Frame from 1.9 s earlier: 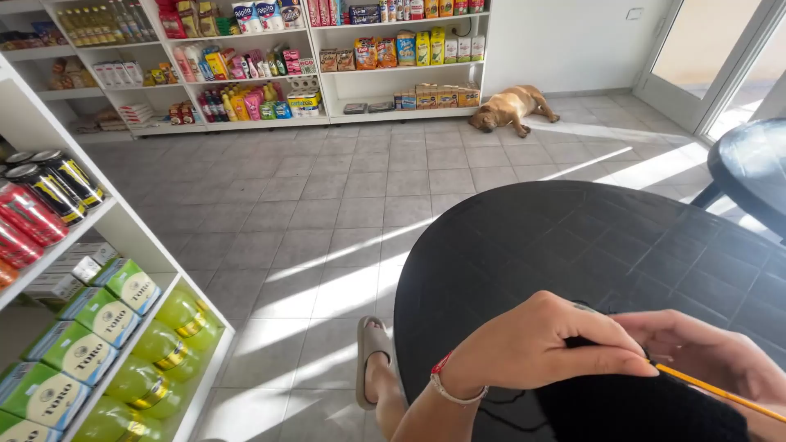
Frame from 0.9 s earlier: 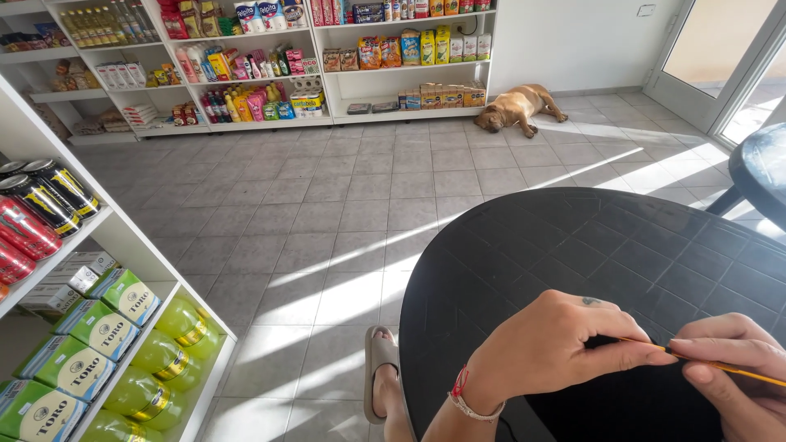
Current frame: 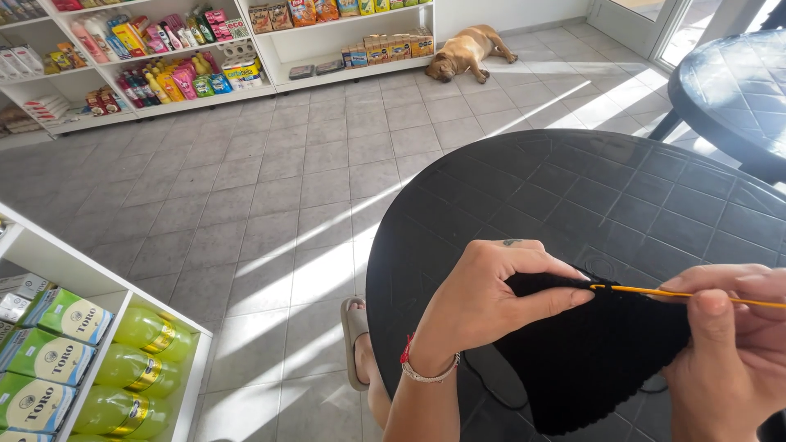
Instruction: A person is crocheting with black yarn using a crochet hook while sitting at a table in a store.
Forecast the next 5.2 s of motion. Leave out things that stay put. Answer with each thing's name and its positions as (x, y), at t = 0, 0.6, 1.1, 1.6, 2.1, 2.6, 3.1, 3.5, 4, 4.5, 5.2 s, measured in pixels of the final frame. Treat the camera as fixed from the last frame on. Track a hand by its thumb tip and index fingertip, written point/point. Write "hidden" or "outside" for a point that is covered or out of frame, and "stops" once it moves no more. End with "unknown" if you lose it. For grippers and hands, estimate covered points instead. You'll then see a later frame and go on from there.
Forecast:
orange crochet hook: (694, 296) (643, 332) (680, 292) (688, 294) (661, 318) (672, 294) (689, 296) (675, 281) (669, 310) (623, 347) (682, 322)
black crocheted fabric piece: (589, 349) (562, 339) (593, 337) (600, 347) (586, 341) (604, 343) (591, 375) (574, 381) (563, 363) (548, 349) (581, 361)
left hand: (586, 299)/(589, 282) (587, 295)/(587, 276) (602, 318)/(609, 297) (597, 327)/(605, 307) (603, 294)/(588, 278) (607, 318)/(631, 285) (586, 351)/(600, 334) (573, 360)/(591, 351) (578, 331)/(585, 314) (580, 307)/(574, 299) (591, 318)/(583, 308)
right hand: (712, 293)/(737, 290) (603, 321)/(637, 316) (711, 294)/(670, 288) (726, 286)/(684, 293) (693, 318)/(690, 328) (701, 304)/(704, 299) (720, 291)/(718, 280) (678, 275)/(676, 274) (686, 305)/(692, 302) (605, 350)/(620, 352) (732, 338)/(737, 326)

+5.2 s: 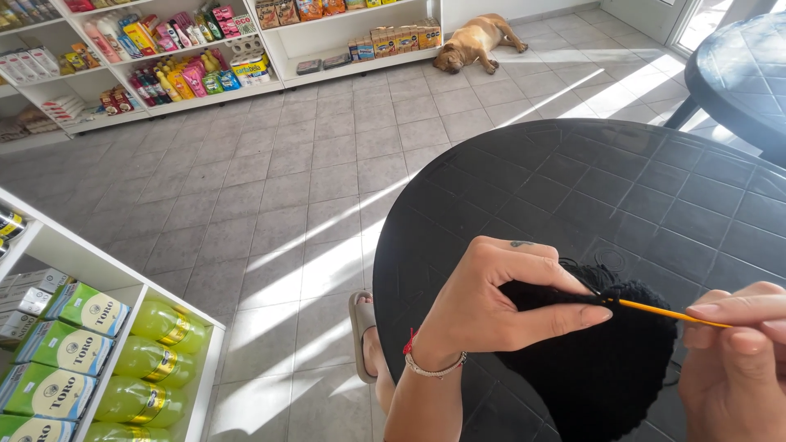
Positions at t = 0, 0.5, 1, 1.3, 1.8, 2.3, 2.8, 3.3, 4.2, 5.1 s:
orange crochet hook: (700, 320) (693, 331) (698, 327) (710, 313) (712, 309) (634, 294) (715, 309) (647, 347) (703, 305) (692, 298)
black crocheted fabric piece: (592, 362) (578, 343) (606, 362) (606, 376) (575, 400) (587, 366) (605, 357) (575, 358) (611, 354) (616, 349)
left hand: (603, 318)/(594, 308) (602, 302)/(599, 284) (615, 314)/(633, 278) (611, 339)/(617, 317) (588, 376)/(595, 370) (600, 332)/(594, 323) (613, 317)/(601, 302) (614, 303)/(603, 286) (618, 322)/(628, 299) (627, 321)/(654, 278)
right hand: (753, 338)/(759, 325) (698, 334)/(726, 344) (674, 323)/(708, 334) (738, 320)/(749, 304) (726, 308)/(731, 298) (645, 289)/(628, 295) (765, 313)/(754, 297) (623, 338)/(653, 322) (742, 310)/(742, 304) (714, 307)/(725, 295)

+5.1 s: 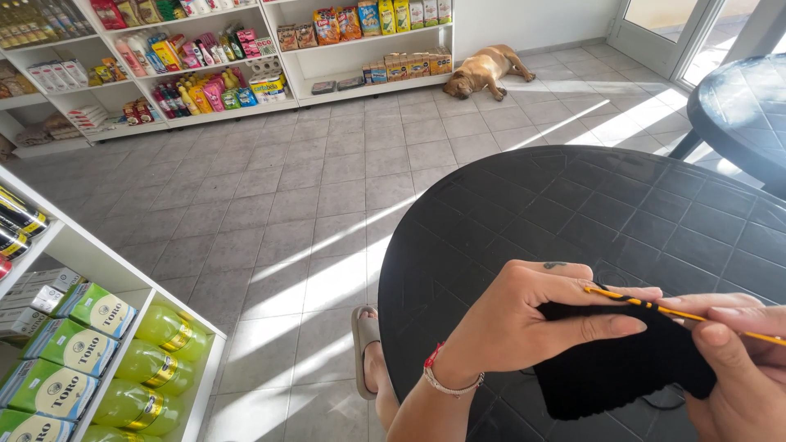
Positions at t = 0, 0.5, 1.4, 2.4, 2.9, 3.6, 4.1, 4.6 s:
orange crochet hook: (690, 317) (714, 306) (680, 310) (693, 353) (704, 321) (705, 335) (729, 322) (703, 308)
black crocheted fabric piece: (617, 361) (622, 391) (608, 377) (604, 352) (614, 382) (624, 365) (610, 403) (607, 390)
left hand: (626, 331)/(651, 291) (626, 358)/(625, 353) (611, 342)/(610, 332) (621, 330)/(634, 299) (622, 327)/(629, 306) (631, 334)/(652, 298) (611, 374)/(624, 364) (613, 360)/(617, 348)
right hand: (711, 326)/(722, 314) (730, 304)/(723, 299) (682, 305)/(663, 311) (661, 336)/(678, 341) (727, 327)/(740, 316) (716, 345)/(733, 337) (754, 322)/(751, 310) (709, 304)/(710, 303)

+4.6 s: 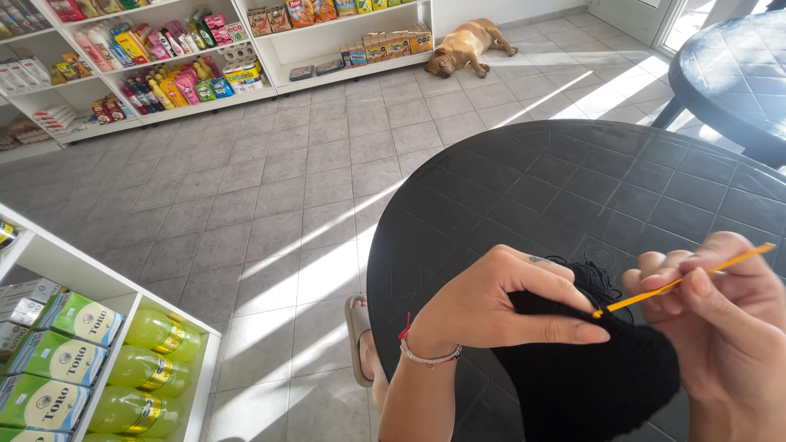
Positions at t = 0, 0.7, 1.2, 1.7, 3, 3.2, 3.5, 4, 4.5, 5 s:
orange crochet hook: (684, 280) (650, 352) (703, 299) (688, 294) (711, 299) (698, 294) (661, 290) (677, 288) (695, 312) (637, 331)
black crocheted fabric piece: (589, 371) (560, 344) (597, 354) (579, 335) (578, 394) (567, 395) (579, 381) (588, 363) (591, 356) (568, 336)
left hand: (594, 341)/(598, 327) (591, 303)/(583, 292) (601, 302)/(610, 282) (592, 306)/(603, 276) (594, 378)/(598, 373) (587, 382)/(589, 382) (589, 355)/(589, 345) (597, 312)/(586, 304) (573, 287)/(587, 287) (585, 294)/(595, 271)
right hand: (690, 275)/(690, 275) (636, 357)/(650, 343) (729, 310)/(741, 303) (717, 304)/(723, 290) (723, 299)/(723, 286) (699, 295)/(700, 286) (669, 280)/(672, 281) (700, 286)/(683, 280) (741, 319)/(740, 310) (618, 320)/(628, 308)

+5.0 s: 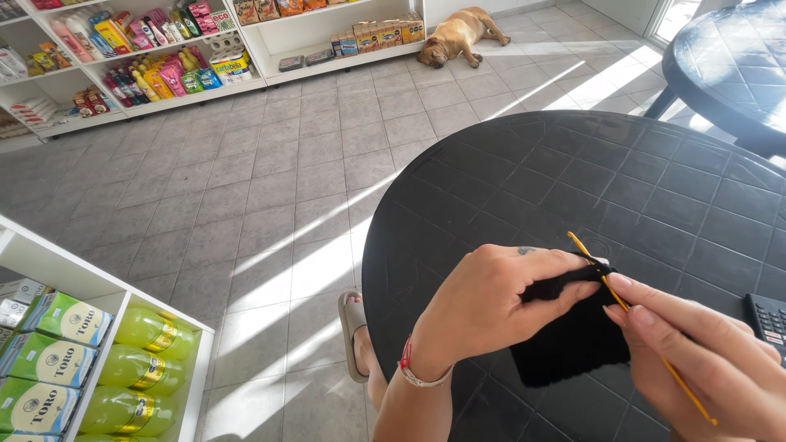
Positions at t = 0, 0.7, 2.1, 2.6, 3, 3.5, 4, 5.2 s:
orange crochet hook: (641, 328) (716, 284) (703, 297) (687, 274) (656, 276) (687, 288) (642, 351) (695, 303)
black crocheted fabric piece: (570, 334) (629, 351) (580, 377) (562, 374) (579, 355) (583, 350) (551, 335) (611, 379)
left hand: (589, 292)/(598, 267) (611, 289)/(622, 287) (598, 334)/(601, 338) (577, 328)/(584, 329) (583, 302)/(592, 295) (568, 270)/(580, 280) (570, 264)/(563, 264) (594, 330)/(607, 305)
right hand: (620, 317)/(632, 305) (771, 281)/(715, 285) (759, 291)/(751, 275) (696, 270)/(695, 270) (662, 274)/(648, 274) (741, 284)/(713, 284) (676, 367)/(636, 332) (729, 294)/(717, 296)

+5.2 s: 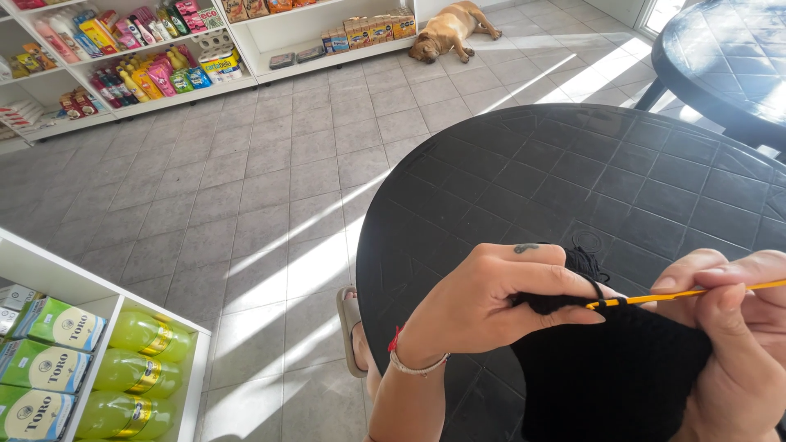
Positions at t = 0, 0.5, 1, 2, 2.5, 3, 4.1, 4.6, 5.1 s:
orange crochet hook: (690, 293) (665, 330) (689, 299) (659, 265) (665, 252) (690, 304) (695, 276) (650, 330) (699, 287)
black crocheted fabric piece: (608, 371) (576, 328) (612, 362) (546, 367) (568, 348) (577, 333) (614, 351) (579, 320) (609, 363)
left hand: (590, 323)/(603, 298) (581, 276)/(608, 254) (602, 327)/(620, 291) (562, 317)/(572, 319) (552, 284)/(563, 273) (563, 272)/(571, 270) (593, 292)/(595, 271) (602, 272)/(600, 254) (602, 314)/(618, 296)
right hand: (724, 284)/(712, 286) (667, 304)/(663, 322) (738, 306)/(720, 288) (670, 252)/(658, 259) (670, 246)/(655, 251) (739, 320)/(735, 307) (745, 281)/(728, 273) (637, 331)/(647, 312) (758, 298)/(742, 283)

